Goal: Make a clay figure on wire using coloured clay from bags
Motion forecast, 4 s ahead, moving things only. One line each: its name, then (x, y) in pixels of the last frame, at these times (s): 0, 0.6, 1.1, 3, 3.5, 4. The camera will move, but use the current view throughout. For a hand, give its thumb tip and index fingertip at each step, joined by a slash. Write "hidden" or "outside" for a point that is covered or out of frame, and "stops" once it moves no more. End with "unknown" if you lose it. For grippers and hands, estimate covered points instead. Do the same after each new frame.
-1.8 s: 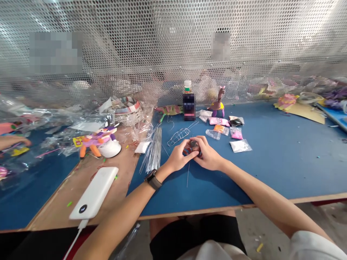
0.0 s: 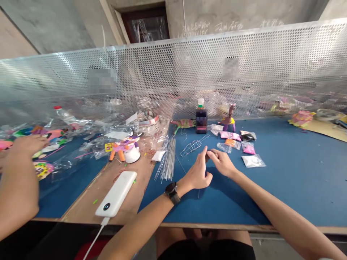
dark brown clay lump: (208, 157) (202, 159) (209, 160) hidden (226, 143) hidden
left hand: (209, 171)/(209, 147) (210, 160)/(206, 157) (211, 166)/(206, 155) (229, 146)/(228, 148) (218, 137)/(217, 148) (206, 124)/(217, 125)
right hand: (208, 152)/(206, 157) (208, 157)/(204, 145) (205, 156)/(204, 160) (218, 149)/(218, 157) (238, 131)/(234, 135) (213, 120)/(199, 127)

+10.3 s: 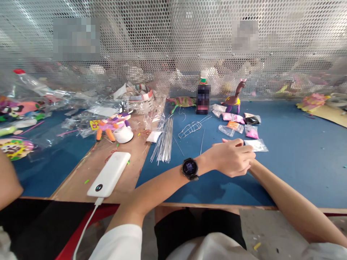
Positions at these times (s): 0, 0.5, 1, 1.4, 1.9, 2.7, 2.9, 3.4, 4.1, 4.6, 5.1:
dark brown clay lump: hidden (227, 136) (215, 148) (207, 151) (208, 147) (213, 148) (216, 141) (207, 145) (210, 129) (208, 127) (209, 126)
left hand: (250, 166)/(242, 162) (233, 116)/(222, 134) (212, 128)/(216, 147) (215, 136)/(213, 145) (201, 125)/(211, 139) (222, 154)/(218, 151) (218, 152)/(217, 135) (205, 134)/(206, 141) (206, 120)/(207, 124) (208, 123)/(205, 129) (206, 122)/(206, 128)

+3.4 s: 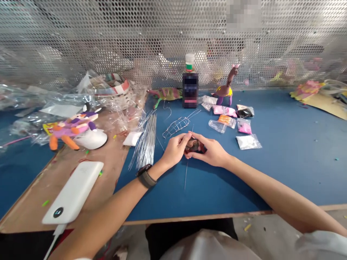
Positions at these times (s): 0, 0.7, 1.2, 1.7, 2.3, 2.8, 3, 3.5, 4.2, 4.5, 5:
dark brown clay lump: (195, 147) (198, 126) (195, 125) (197, 123) (192, 129) (192, 129) (197, 123) (186, 121) (194, 123) (194, 120) (193, 127)
left hand: (192, 134)/(194, 141) (193, 117)/(195, 120) (195, 120)/(193, 127) (192, 119)/(193, 126) (198, 123)/(199, 129) (190, 117)/(194, 135) (191, 117)/(191, 134) (191, 117)/(194, 123) (192, 116)/(195, 132) (189, 116)/(194, 124) (198, 121)/(199, 130)
right hand: (189, 155)/(188, 133) (193, 128)/(192, 118) (197, 122)/(192, 121) (203, 116)/(201, 123) (192, 137)/(190, 118) (193, 128)/(192, 130) (204, 114)/(203, 126) (192, 130)/(190, 122) (199, 118)/(199, 128) (202, 117)/(200, 114) (192, 136)/(191, 116)

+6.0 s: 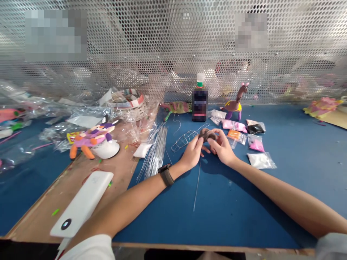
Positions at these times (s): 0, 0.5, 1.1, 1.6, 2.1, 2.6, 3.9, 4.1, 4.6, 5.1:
left hand: (205, 137)/(208, 136) (196, 130)/(205, 141) (200, 132)/(201, 140) (190, 130)/(195, 137) (196, 132)/(198, 131) (196, 132)/(195, 134) (204, 136)/(202, 135) (210, 141)/(205, 139) (208, 137)/(206, 138) (209, 140)/(208, 143)
right hand: (208, 138)/(210, 133) (207, 136)/(202, 137) (208, 135)/(208, 137) (205, 139)/(206, 135) (211, 134)/(211, 130) (203, 138)/(206, 131) (207, 134)/(209, 129) (206, 136)/(204, 135) (209, 135)/(203, 141) (213, 131)/(208, 139)

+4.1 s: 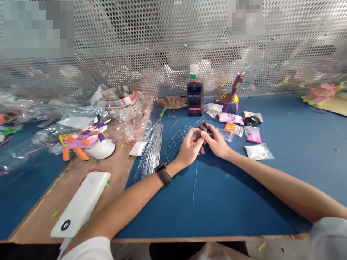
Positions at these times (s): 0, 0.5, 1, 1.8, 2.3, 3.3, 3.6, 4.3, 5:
dark brown clay lump: (204, 128) (199, 135) (205, 134) (201, 131) (199, 136) (201, 134) (207, 133) (202, 141) (202, 143)
left hand: (206, 136)/(201, 134) (203, 131)/(202, 133) (205, 134)/(205, 137) (205, 136)/(196, 133) (193, 129)/(197, 128) (197, 128)/(196, 137) (205, 135)/(198, 142) (201, 136)/(200, 151) (207, 135)/(199, 149)
right hand: (201, 131)/(200, 129) (204, 130)/(199, 136) (208, 125)/(204, 134) (203, 130)/(198, 130) (197, 138)/(196, 137) (202, 133)/(202, 136) (215, 124)/(211, 129) (203, 132)/(205, 141) (201, 134)/(206, 149)

